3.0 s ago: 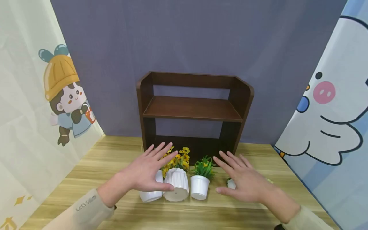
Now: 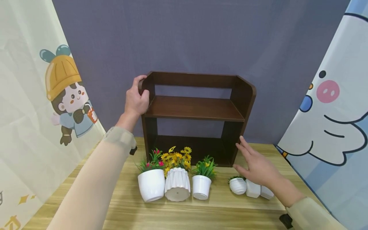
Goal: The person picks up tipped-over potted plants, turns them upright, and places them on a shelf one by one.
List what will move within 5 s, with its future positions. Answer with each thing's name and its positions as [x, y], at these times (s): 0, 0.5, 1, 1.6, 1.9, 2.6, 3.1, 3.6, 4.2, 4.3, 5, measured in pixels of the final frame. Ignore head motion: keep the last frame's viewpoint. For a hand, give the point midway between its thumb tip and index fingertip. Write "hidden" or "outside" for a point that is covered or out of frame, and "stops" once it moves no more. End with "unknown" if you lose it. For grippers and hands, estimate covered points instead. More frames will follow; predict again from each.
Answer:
right hand: [238, 155] [238, 155] [245, 162] [257, 174] [265, 183] [275, 188] [273, 190] [271, 189] [277, 188] [279, 186] [275, 187]

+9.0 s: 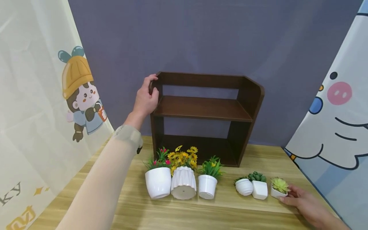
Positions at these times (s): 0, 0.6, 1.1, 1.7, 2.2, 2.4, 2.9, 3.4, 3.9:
light green succulent in square white pot: [279, 188] [280, 188] [280, 183] [267, 171] [259, 170] [254, 168] [226, 148] [208, 133] [200, 123]
right hand: [285, 193] [286, 193] [287, 189] [274, 175] [265, 173] [259, 170] [229, 152] [211, 137] [203, 127]

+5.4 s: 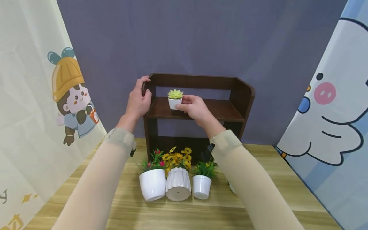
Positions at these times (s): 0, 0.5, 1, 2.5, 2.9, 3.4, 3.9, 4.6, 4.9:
light green succulent in square white pot: [175, 100] [171, 98] [167, 102] stops
right hand: [178, 101] [174, 99] [171, 103] [168, 104] [168, 104] [170, 105] [179, 107] [220, 148] [233, 160]

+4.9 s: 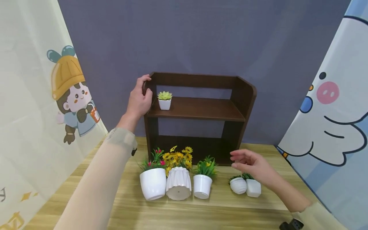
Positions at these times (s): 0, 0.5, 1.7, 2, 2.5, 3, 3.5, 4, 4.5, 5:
right hand: [234, 160] [253, 179] [261, 185] stops

